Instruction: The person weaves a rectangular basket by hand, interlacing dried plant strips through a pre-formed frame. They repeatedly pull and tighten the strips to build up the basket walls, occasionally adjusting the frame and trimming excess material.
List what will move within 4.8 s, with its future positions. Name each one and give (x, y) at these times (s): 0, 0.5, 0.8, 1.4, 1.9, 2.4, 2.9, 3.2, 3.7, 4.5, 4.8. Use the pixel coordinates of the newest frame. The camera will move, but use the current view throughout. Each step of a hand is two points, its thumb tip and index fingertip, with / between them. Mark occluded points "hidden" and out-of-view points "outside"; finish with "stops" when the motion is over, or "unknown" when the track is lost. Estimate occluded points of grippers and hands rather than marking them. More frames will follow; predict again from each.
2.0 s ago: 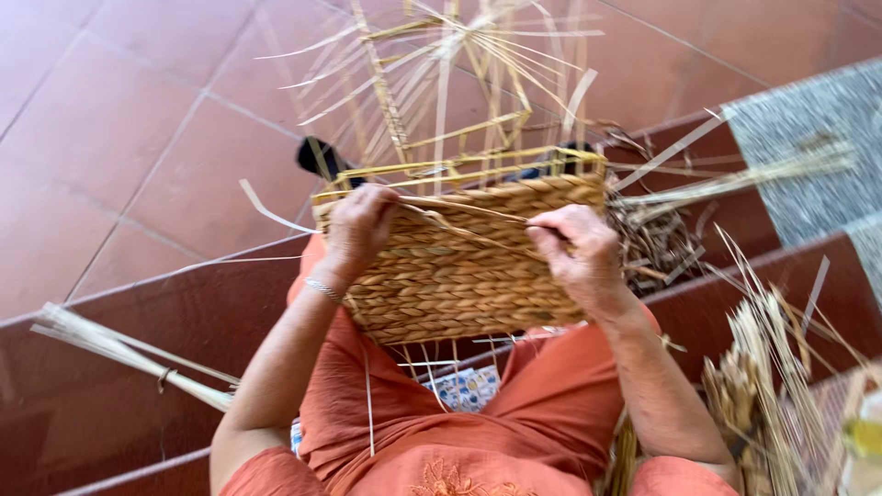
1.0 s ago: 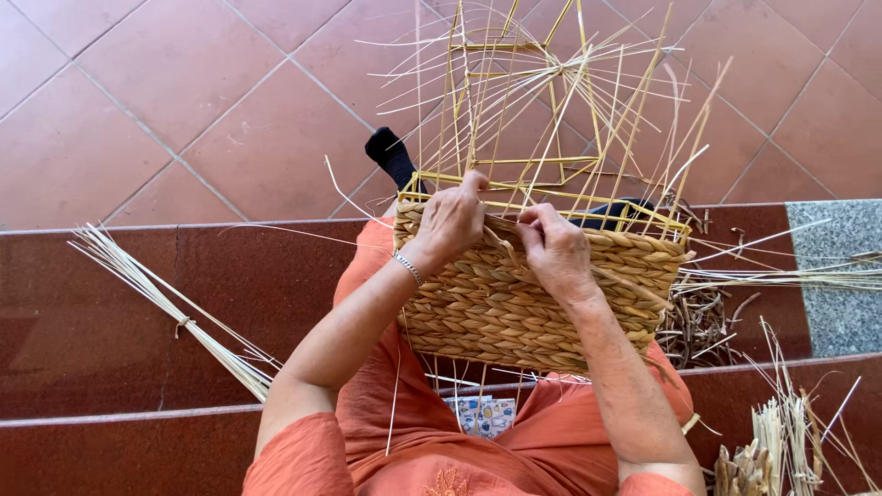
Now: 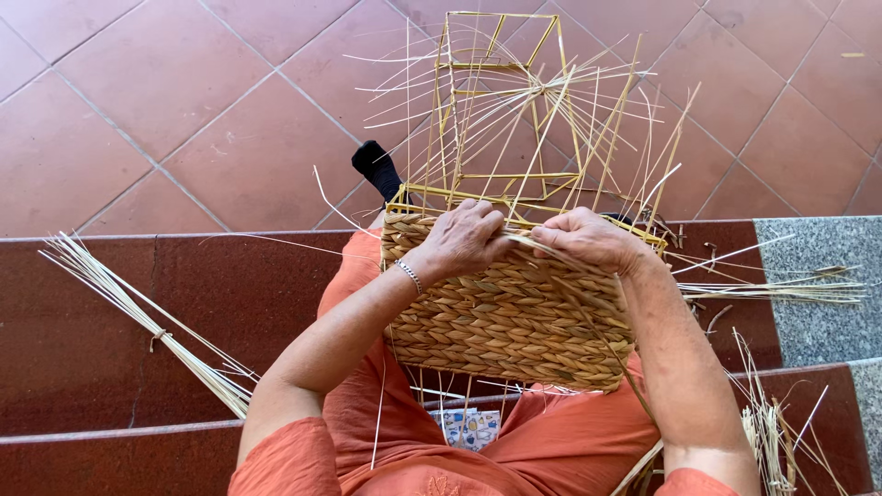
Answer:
flat dried plant strip: (531, 244) (516, 225) (608, 276) (633, 269) (524, 239) (576, 300) (575, 303) (564, 299) (521, 251) (580, 300) (605, 283)
dried plant strip with knobby end: hidden hidden hidden hidden hidden hidden hidden hidden hidden (601, 268) (616, 287)
left hand: (508, 243)/(495, 230) (490, 231)/(491, 221) (484, 244)/(486, 233) (487, 207)/(498, 193) (491, 228)/(509, 210) (510, 259)/(503, 235) (518, 241)/(505, 229) (503, 226)/(503, 218) (504, 220)/(499, 212) (499, 222)/(509, 226) (506, 230)/(508, 228)
right hand: (531, 234)/(538, 256) (525, 241)/(527, 222) (502, 226)/(511, 224) (527, 245)/(545, 234) (540, 250)/(547, 236) (548, 233)/(548, 225) (554, 225)/(548, 218) (550, 237)/(550, 229) (524, 242)/(539, 243) (642, 357)/(638, 346) (673, 301)/(695, 292)

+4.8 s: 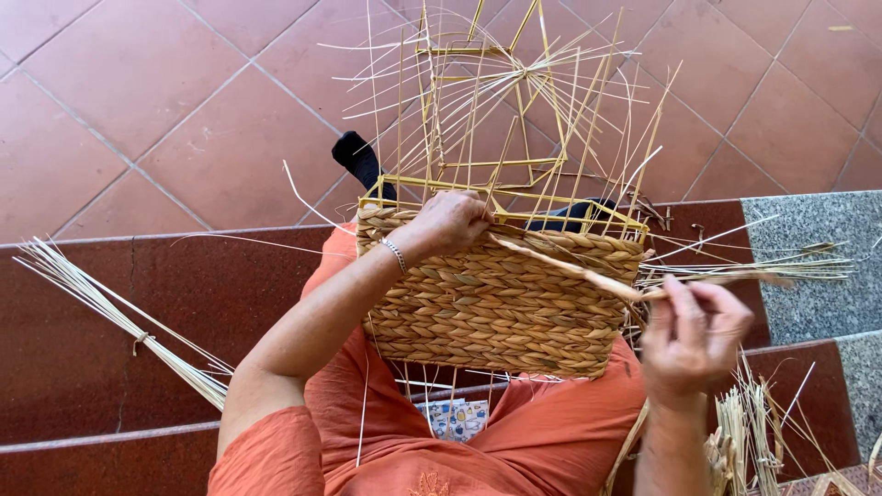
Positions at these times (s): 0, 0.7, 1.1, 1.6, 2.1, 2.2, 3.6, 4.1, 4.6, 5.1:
rectangular woven basket: (493, 287) (497, 288) (496, 291) (490, 303) (490, 305) (491, 307) (479, 290) (478, 285) (481, 290) (479, 297)
flat dried plant strip: (586, 273) (492, 280) (507, 240) (519, 222) (525, 247) (524, 256) (568, 218) (565, 249) (569, 254) (574, 258)
dried plant strip with knobby end: (597, 277) (634, 323) (636, 327) (625, 321) (615, 315) (615, 315) (611, 312) hidden hidden hidden
left hand: (487, 224)/(489, 222) (482, 199)/(488, 194) (482, 219)/(491, 221) (487, 235)/(490, 223) (488, 241)/(499, 231) (487, 242)/(501, 231) (513, 224)/(515, 228) (515, 230)/(520, 218) (509, 220)/(511, 211) (512, 209)/(502, 210)
right hand: (652, 288)/(673, 278) (495, 246)/(495, 224) (515, 229)/(509, 214) (496, 230)/(495, 237) (509, 241)/(503, 247) (511, 243)/(503, 249) (603, 185)/(610, 175) (576, 263)/(588, 266) (575, 283)/(586, 281) (577, 273)/(595, 256)

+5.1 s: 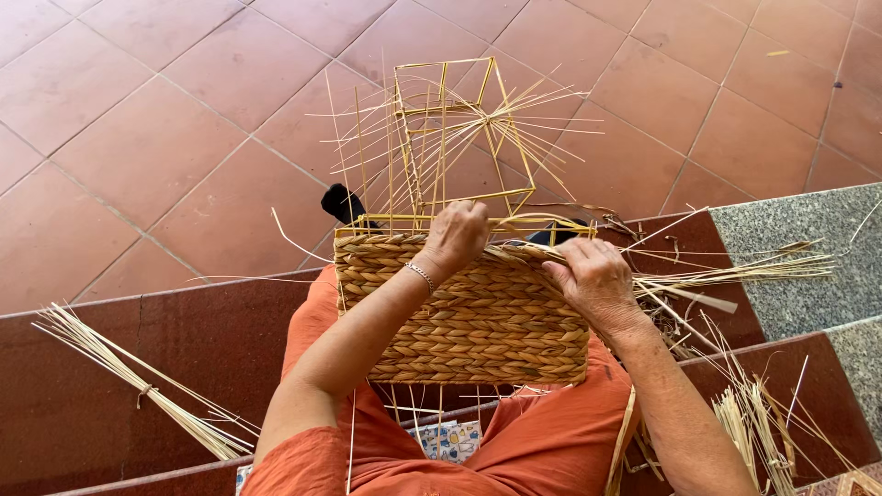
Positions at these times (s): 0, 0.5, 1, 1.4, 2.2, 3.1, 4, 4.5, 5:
rectangular woven basket: (463, 300) (471, 292) (468, 296) (466, 302) (483, 284) (467, 289) (475, 295) (471, 296) (466, 296)
flat dried plant strip: (544, 252) (495, 271) (490, 252) (521, 250) (566, 266) (542, 259) hidden hidden hidden
dried plant strip with knobby end: hidden hidden hidden (546, 290) (571, 322) (563, 323) hidden hidden hidden
thick dried plant strip: hidden hidden hidden hidden outside (748, 421) (524, 291) (514, 249) (563, 291)
left hand: (485, 217)/(476, 220) (499, 311)/(515, 296) (461, 232)/(464, 228) (463, 240)/(469, 223) (483, 255)/(483, 252) (464, 260)/(478, 247) (476, 255)/(480, 244) (480, 248)/(484, 235) (512, 256)/(492, 246)
right hand: (547, 264)/(560, 246) (507, 247)/(494, 265) (505, 266)/(520, 281) (541, 252)/(559, 259) (625, 446)/(632, 445) (752, 438)/(755, 423) (506, 243)/(505, 237) (530, 256)/(527, 242) (535, 229)/(536, 226)

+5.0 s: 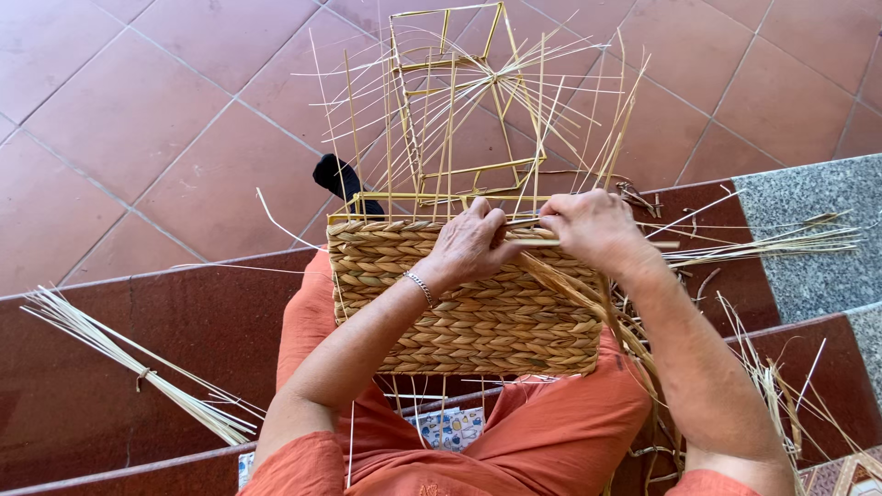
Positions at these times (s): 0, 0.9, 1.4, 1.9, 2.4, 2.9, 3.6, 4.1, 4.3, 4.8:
thick dried plant strip: (572, 287) (533, 255) (538, 235) (541, 225) (700, 212) (640, 261) (617, 248) (645, 245) (708, 225) (645, 254)
left hand: (516, 246)/(495, 234) (491, 210)/(490, 184) (494, 229)/(511, 214) (515, 231)/(507, 223) (491, 252)/(498, 252) (497, 248)/(498, 240) (498, 210)/(509, 196) (515, 241)/(537, 217) (521, 246)/(528, 233) (516, 239)/(524, 232)
right hand: (543, 218)/(545, 214) (556, 250)/(571, 244) (564, 240)/(573, 230) (559, 232)/(567, 228) (559, 216)/(591, 189) (522, 229)/(542, 222) (545, 264)/(558, 247) (555, 232)/(556, 219) (559, 223)/(562, 214) (546, 226)/(562, 223)

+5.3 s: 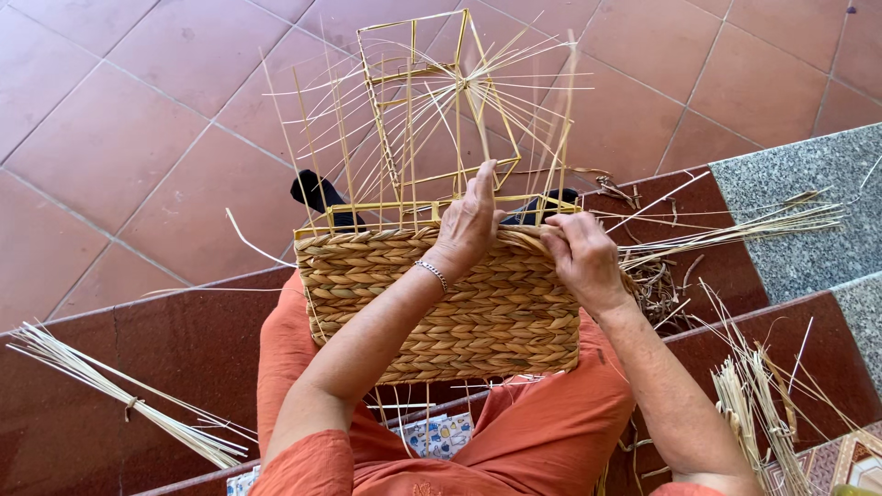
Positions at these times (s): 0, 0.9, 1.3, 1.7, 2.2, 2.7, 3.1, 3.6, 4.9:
rectangular woven basket: (438, 296) (431, 292) (433, 299) (429, 299) (428, 298) (423, 291) (426, 304) (418, 311) (424, 305)
thick dried plant strip: (526, 238) (682, 226) (644, 248) (635, 270) (542, 231) (673, 241) (587, 263) (559, 281) (583, 221)
left hand: (497, 210)/(485, 167) (531, 237)/(508, 225) (506, 231)/(509, 223) (508, 212)/(501, 184) (521, 208)/(528, 205) (545, 238)/(533, 208) (529, 231)/(531, 220) (519, 220)/(509, 218) (553, 218)/(547, 215)
right hand: (540, 235)/(552, 222) (571, 205)/(578, 202) (533, 221)/(547, 217) (538, 231)/(558, 221) (547, 240)/(551, 233) (550, 218)/(550, 212) (547, 223)/(551, 217) (534, 239)/(552, 240) (598, 226)/(598, 229)

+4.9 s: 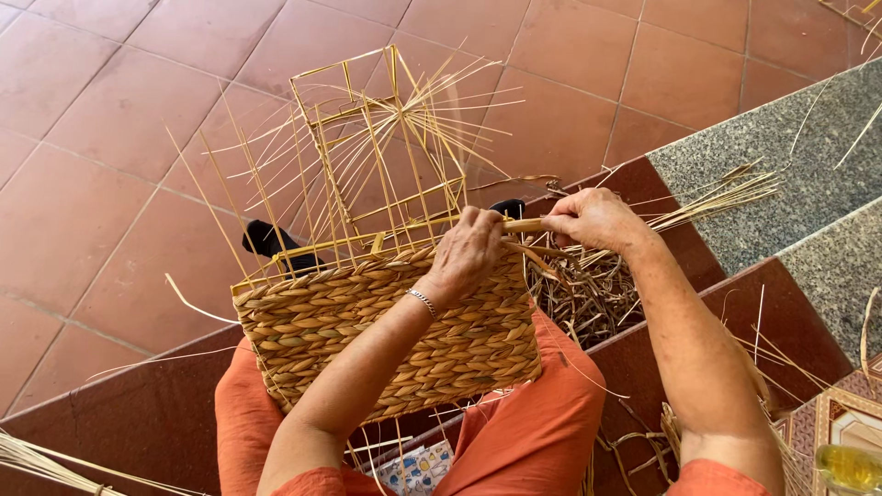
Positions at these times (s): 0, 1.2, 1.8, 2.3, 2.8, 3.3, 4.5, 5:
rectangular woven basket: (389, 331) (411, 311) (404, 315) (411, 311) (403, 310) (398, 316) (390, 320) (391, 322)
thick dried plant strip: (531, 225) (543, 270) (547, 270) (555, 303) (561, 251) (627, 253) (533, 175) (526, 156)
left hand: (500, 226)/(496, 224) (501, 232)/(499, 220) (497, 230)/(497, 207) (503, 253)/(525, 231) (501, 238)/(516, 221) (507, 222)/(494, 206) (498, 248)/(489, 229) (500, 254)/(497, 230)
right hand: (545, 226)/(547, 230) (549, 228)/(546, 217) (516, 234)/(511, 241) (574, 320)/(573, 323) (589, 253)/(586, 254) (529, 233)/(544, 204) (513, 227)/(499, 224) (508, 225)/(500, 226)

